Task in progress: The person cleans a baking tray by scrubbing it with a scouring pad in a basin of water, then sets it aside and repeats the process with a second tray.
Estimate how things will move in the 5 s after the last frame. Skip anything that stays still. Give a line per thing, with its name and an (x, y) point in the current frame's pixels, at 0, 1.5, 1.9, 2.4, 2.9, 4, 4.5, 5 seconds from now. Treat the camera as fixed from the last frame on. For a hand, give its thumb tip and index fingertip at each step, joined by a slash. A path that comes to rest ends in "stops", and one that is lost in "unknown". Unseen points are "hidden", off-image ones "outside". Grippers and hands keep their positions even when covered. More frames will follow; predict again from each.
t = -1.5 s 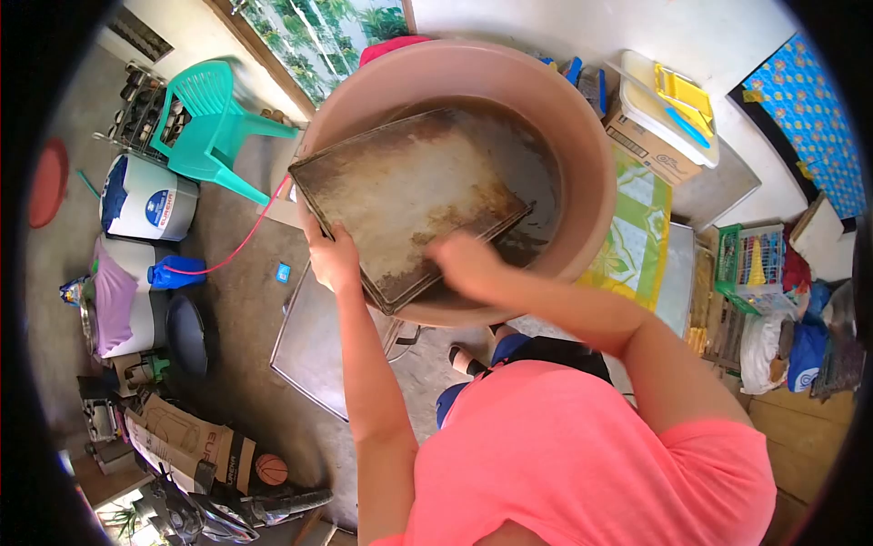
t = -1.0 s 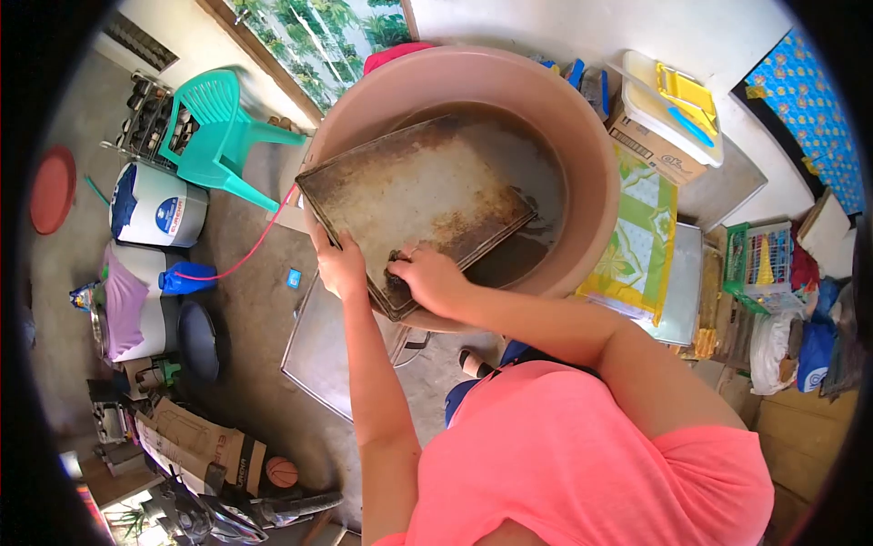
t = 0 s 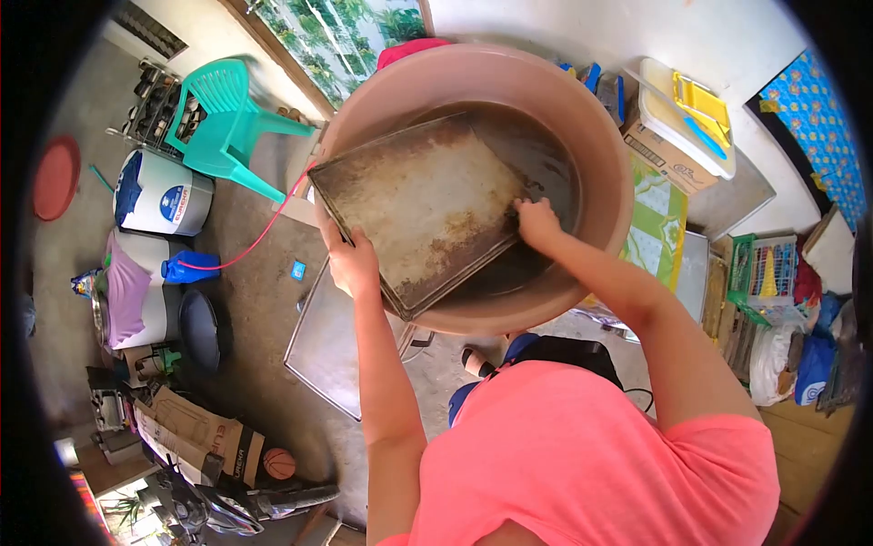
dark steel scouring pad: (521, 205) (514, 130) (359, 180) (371, 172) (416, 150) (372, 177) (356, 185) (392, 162)
right hand: (502, 234)/(499, 226) (519, 134)/(515, 121) (379, 182)/(365, 168) (388, 175)/(380, 163) (425, 152)/(415, 139) (380, 181)/(366, 172) (371, 189)/(361, 175) (406, 168)/(393, 158)

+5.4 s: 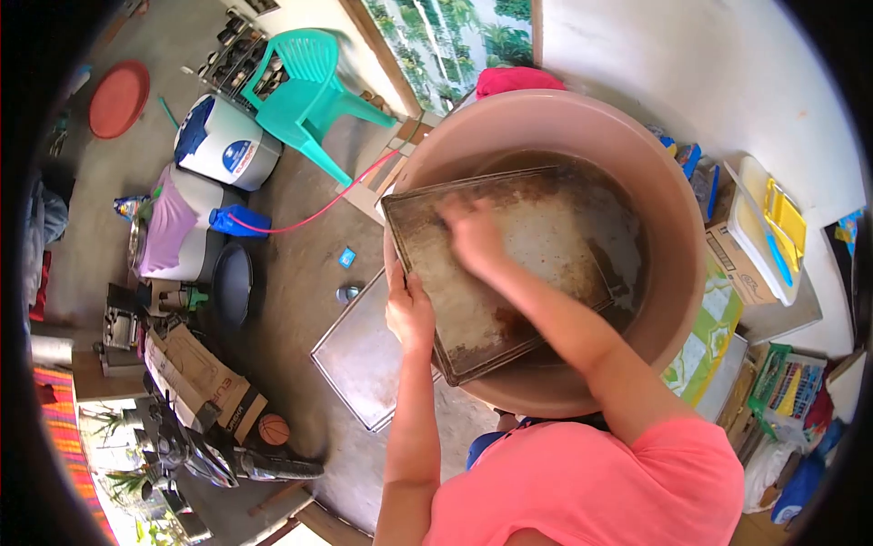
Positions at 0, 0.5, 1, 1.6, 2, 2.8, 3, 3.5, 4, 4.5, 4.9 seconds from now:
stained metal baking tray: (498, 262) (496, 269) (500, 270) (491, 270) (496, 263) (492, 270) (489, 275) (492, 279) (494, 274) stops
dark steel scouring pad: (449, 216) (408, 224) (422, 207) (542, 195) (503, 200) (593, 234) (599, 274) (503, 336) (560, 308) (527, 304) (466, 352)
right hand: (456, 219)/(451, 202) (423, 236)/(401, 221) (443, 212)/(423, 199) (524, 198)/(523, 192) (504, 207)/(501, 193) (595, 240)/(594, 232) (602, 281)/(605, 274) (516, 352)/(503, 337) (563, 320)/(554, 305) (537, 326)/(521, 318) (484, 363)/(463, 357)

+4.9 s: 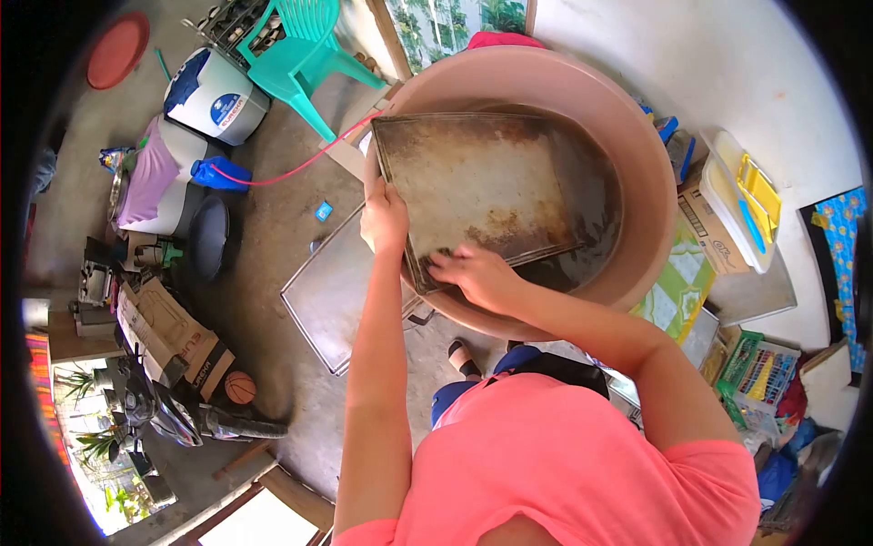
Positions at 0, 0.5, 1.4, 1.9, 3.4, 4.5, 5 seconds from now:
dark steel scouring pad: (436, 263) (429, 200) (451, 244) (494, 223) (566, 189) (507, 125) (541, 127)
right hand: (454, 276)/(434, 268) (441, 213)/(428, 201) (470, 265)/(452, 249) (509, 243)/(494, 225) (566, 195)/(567, 186) (506, 126)/(503, 117) (543, 125)/(540, 121)

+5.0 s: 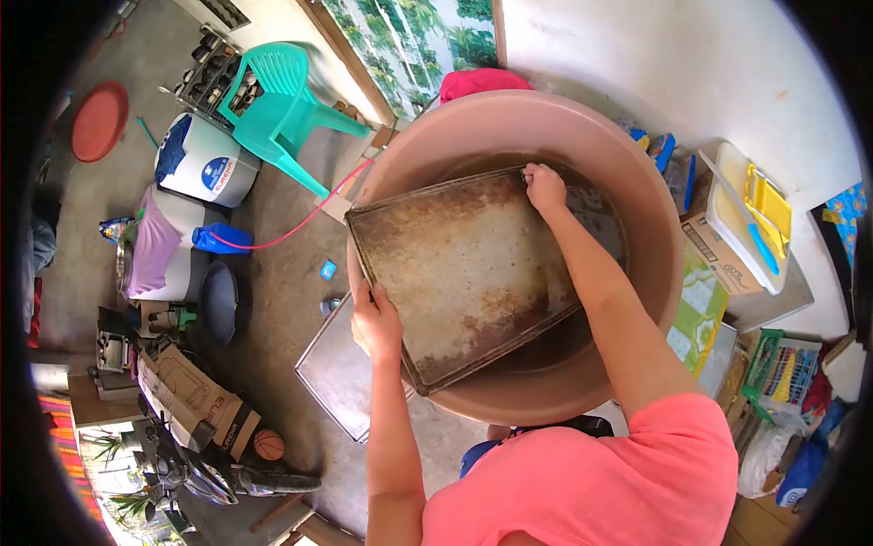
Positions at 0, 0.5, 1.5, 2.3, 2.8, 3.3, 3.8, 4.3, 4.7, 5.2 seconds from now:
stained metal baking tray: (461, 270) (461, 279) (472, 279) (472, 284) (466, 282) (452, 282) (447, 275) (447, 273) (449, 270) (460, 271)
dark steel scouring pad: (529, 177) (567, 224) (591, 277) (569, 287) (441, 366) (398, 344) (391, 321) (386, 309) (359, 193) (543, 280)
left hand: (379, 286)/(368, 282) (377, 288)/(370, 283) (377, 286)/(370, 280) (399, 340)/(375, 326) (394, 344)/(396, 327) (419, 358)/(387, 330) (420, 359)/(388, 333) (421, 359)/(393, 332) (417, 356)/(397, 333) (411, 351)/(390, 331)
right hand: (531, 175)/(527, 172) (570, 226)/(567, 220) (589, 283)/(586, 277) (570, 279)/(564, 262) (439, 375)/(430, 355) (395, 346)/(399, 338) (388, 320)/(391, 313) (381, 308)/(387, 301) (360, 196)/(364, 182) (543, 286)/(548, 273)

